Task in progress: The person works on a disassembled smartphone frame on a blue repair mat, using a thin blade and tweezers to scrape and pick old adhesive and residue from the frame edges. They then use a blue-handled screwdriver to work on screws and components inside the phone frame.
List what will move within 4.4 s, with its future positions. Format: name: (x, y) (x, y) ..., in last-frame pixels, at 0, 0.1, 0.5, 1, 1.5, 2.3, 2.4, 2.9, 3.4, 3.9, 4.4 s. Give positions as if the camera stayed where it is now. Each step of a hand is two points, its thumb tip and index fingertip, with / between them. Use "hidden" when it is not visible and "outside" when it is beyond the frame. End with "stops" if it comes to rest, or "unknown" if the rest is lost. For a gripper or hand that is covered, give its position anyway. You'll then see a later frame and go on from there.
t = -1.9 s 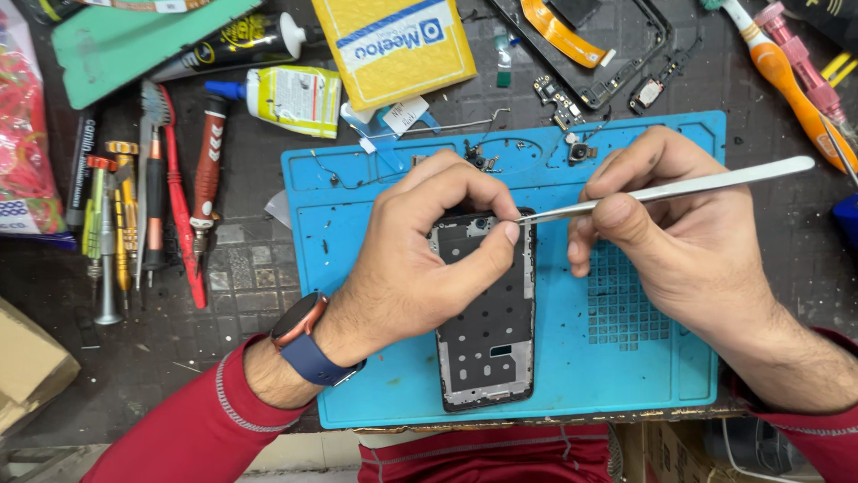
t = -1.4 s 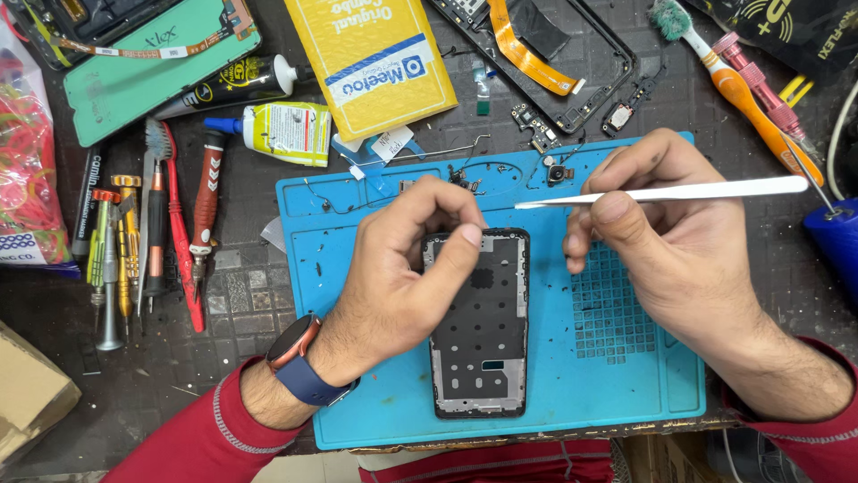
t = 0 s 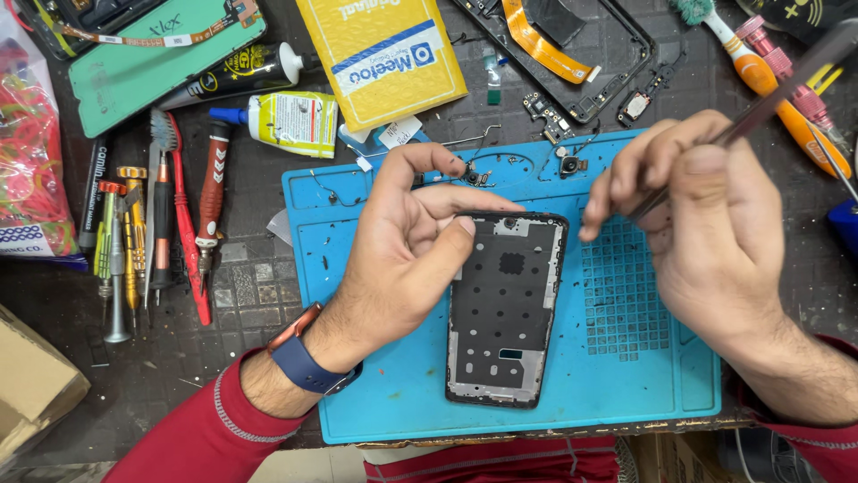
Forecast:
black smartphone frame: (504, 309) (509, 301) (505, 219) (524, 289) (497, 312) (485, 330) (485, 329) (506, 313) (487, 317) (481, 324) (492, 325)
long metal tweezers: (740, 126) (703, 108) (615, 196) (589, 301) (740, 89) (660, 145) (647, 147) (623, 150) (622, 152) (634, 156) (622, 168)
left hand: (465, 222)/(457, 171) (462, 213)/(451, 163) (393, 186)/(371, 151) (501, 291)/(480, 229) (495, 291)/(507, 177) (479, 247)/(489, 220) (476, 251)/(495, 222) (454, 235)/(480, 192) (481, 257)/(459, 215) (477, 259)/(470, 230) (490, 261)/(485, 222)
right hand: (701, 164)/(656, 182) (653, 177)/(619, 192) (565, 262)/(569, 236) (551, 281)/(556, 236) (669, 185)/(658, 145) (585, 199)/(593, 149) (579, 201)/(583, 148) (571, 200)/(574, 162) (568, 205)/(571, 167) (573, 201)/(578, 172) (566, 210)/(573, 181)

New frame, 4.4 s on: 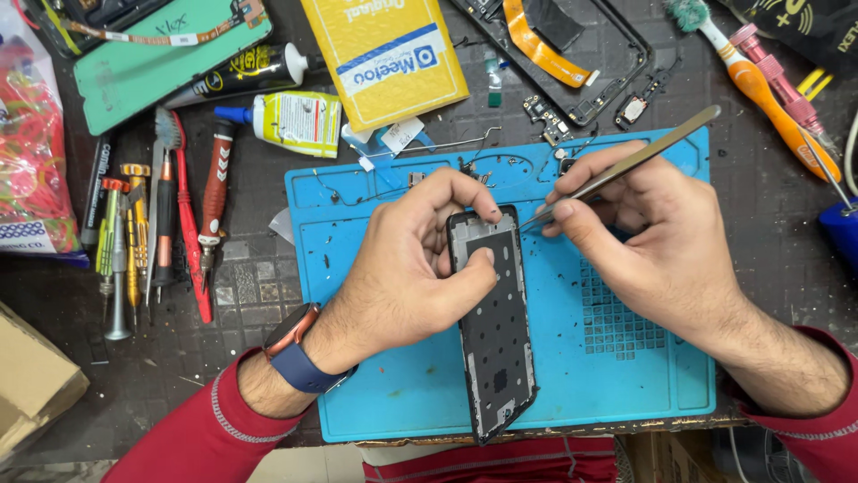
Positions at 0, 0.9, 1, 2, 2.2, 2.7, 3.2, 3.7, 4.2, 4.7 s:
black smartphone frame: (492, 322) (489, 318) (492, 321) (488, 340) (483, 338) (481, 341) (479, 336) stops
long metal tweezers: (619, 169) (659, 187) (572, 310) (576, 258) (602, 211) (564, 263) (545, 292) (557, 267) (551, 307) (553, 291)
left hand: (491, 259)/(486, 221) (491, 260)/(485, 235) (488, 269)/(483, 242) (472, 265)/(483, 217) (474, 260)/(485, 212) (468, 261)/(484, 206) (468, 258)/(481, 198) (468, 260)/(483, 198) (469, 252)/(488, 191) (477, 269)/(501, 206)
right hand: (565, 211)/(572, 182) (597, 214)/(587, 204) (571, 259)/(551, 239) (554, 262)/(552, 249) (570, 233)/(569, 225) (555, 254)/(537, 230) (573, 265)/(543, 249) (569, 255)/(543, 225) (556, 261)/(540, 253) (568, 273)/(529, 256)

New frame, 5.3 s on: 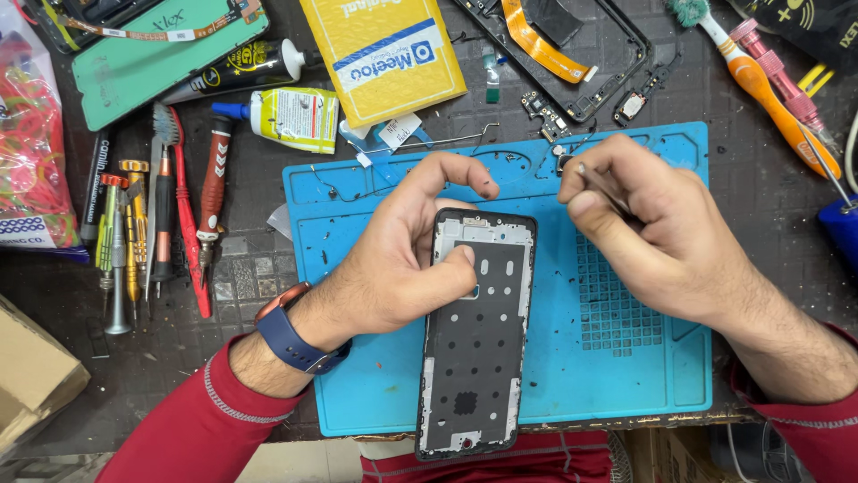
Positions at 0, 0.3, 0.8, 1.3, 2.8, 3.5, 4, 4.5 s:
black smartphone frame: (476, 333) (478, 330) (485, 325) (496, 318) (484, 322) stops
long metal tweezers: (610, 197) (603, 200) (597, 203) (631, 173) (654, 143) (653, 148) stops
left hand: (472, 263)/(491, 194) (474, 261)/(489, 191) (478, 254)/(491, 191) (504, 259)/(490, 194) (500, 246)/(492, 173) (501, 241)/(507, 211) stops
right hand: (582, 202)/(577, 203) (576, 205)/(575, 191) (583, 209)/(585, 184) (624, 181)/(616, 175) (609, 176)/(615, 150) (616, 174)/(624, 154) (604, 177)/(620, 146) (603, 181)/(617, 158)

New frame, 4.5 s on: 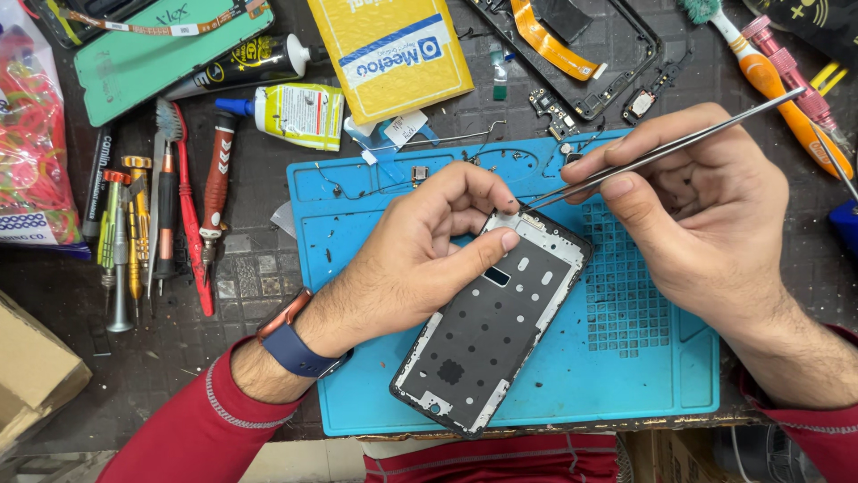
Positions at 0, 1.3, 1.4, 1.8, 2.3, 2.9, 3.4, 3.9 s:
black smartphone frame: (491, 319) (484, 311) (485, 313) (498, 309) (504, 312) (498, 302) (524, 302) (540, 280)
long metal tweezers: (665, 149) (673, 173) (671, 174) (690, 160) (709, 142) (735, 129) (662, 138) (729, 101)
left hand: (510, 243)/(510, 210) (509, 233)/(517, 221) (510, 234)/(514, 222) (479, 197)/(491, 200) (494, 212)/(493, 189) (514, 247)/(524, 185) (513, 226)/(523, 168) (503, 226)/(506, 167)
right hand: (613, 180)/(627, 157) (616, 200)/(637, 174) (615, 200)/(632, 174) (634, 186)/(654, 156) (663, 156)/(680, 137) (669, 160)/(694, 121) (606, 194)/(613, 162) (682, 160)/(665, 150)

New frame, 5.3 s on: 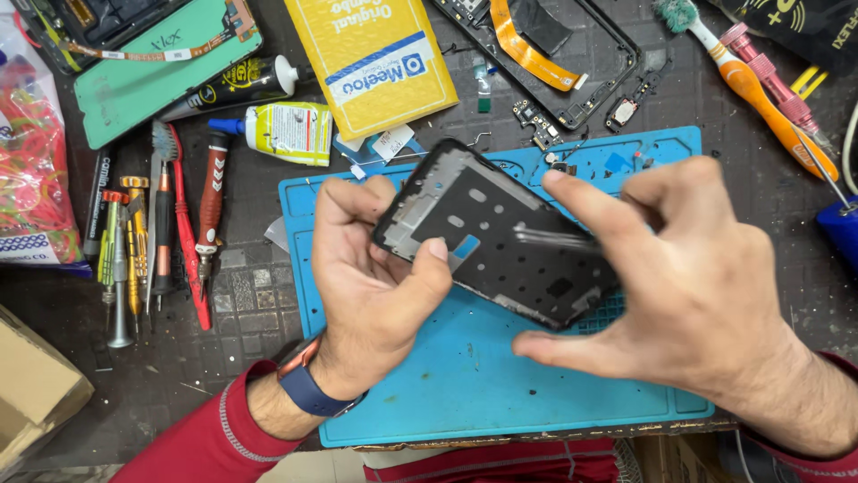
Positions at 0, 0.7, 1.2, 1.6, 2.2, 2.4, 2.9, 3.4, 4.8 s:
black smartphone frame: (499, 236) (521, 255) (523, 274) (529, 276) (532, 271) (532, 274) (533, 275) (536, 271) (480, 171)
long metal tweezers: (570, 240) (586, 218) (583, 245) (578, 278) (575, 268) (573, 276) (600, 250) (603, 238) (725, 146)
left hand: (445, 245)/(384, 211) (492, 283)/(440, 255) (478, 282)/(442, 265) (498, 298)/(519, 272) (501, 293)/(518, 282) (507, 298)/(521, 287) (503, 299)/(529, 282) (489, 285)/(521, 264) (434, 198)/(416, 171)
right hand: (537, 329)/(564, 179) (608, 305)/(559, 214) (579, 272)/(584, 239) (555, 291)/(557, 260) (550, 284)/(557, 256) (554, 289)/(560, 264) (554, 274)/(562, 263) (557, 275)/(567, 258) (664, 174)/(678, 182)

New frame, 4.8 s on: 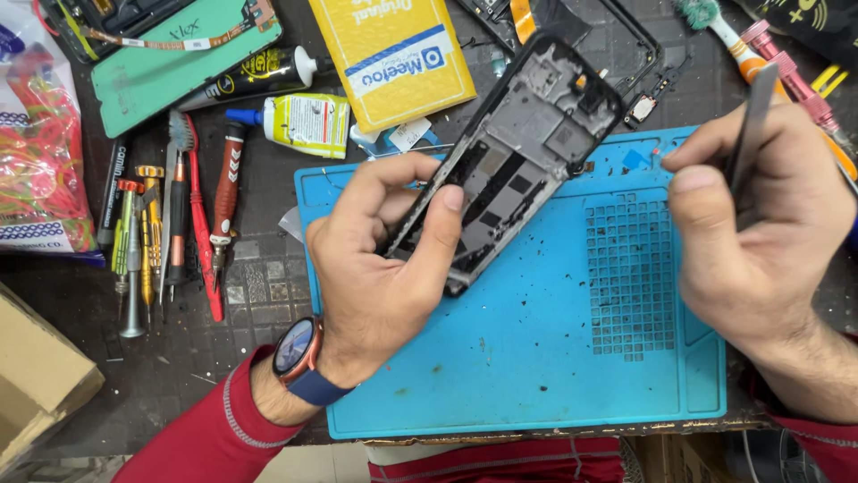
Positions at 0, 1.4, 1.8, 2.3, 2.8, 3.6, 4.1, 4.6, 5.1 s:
black smartphone frame: (503, 164) (533, 283) (539, 282) (528, 277) (521, 281) (541, 281) (524, 208) (506, 234) (503, 256)
long metal tweezers: (751, 141) (756, 126) (770, 143) (738, 138) (697, 151) (697, 147) (733, 99) (677, 165) (636, 175)
left hand: (456, 189)/(438, 163) (505, 274)/(512, 247) (484, 278)/(515, 250) (514, 257)/(512, 233) (501, 265)/(498, 240) (482, 269)/(502, 243) (475, 275)/(504, 200) (476, 283)/(541, 201) (479, 253)/(541, 200)
right hand: (687, 169)/(700, 178) (726, 159)/(706, 169) (764, 159)/(715, 172) (708, 168)/(669, 151) (669, 171)/(665, 142) (711, 151)/(700, 138) (772, 117)/(763, 111) (644, 199)/(650, 159) (604, 222)/(593, 201)

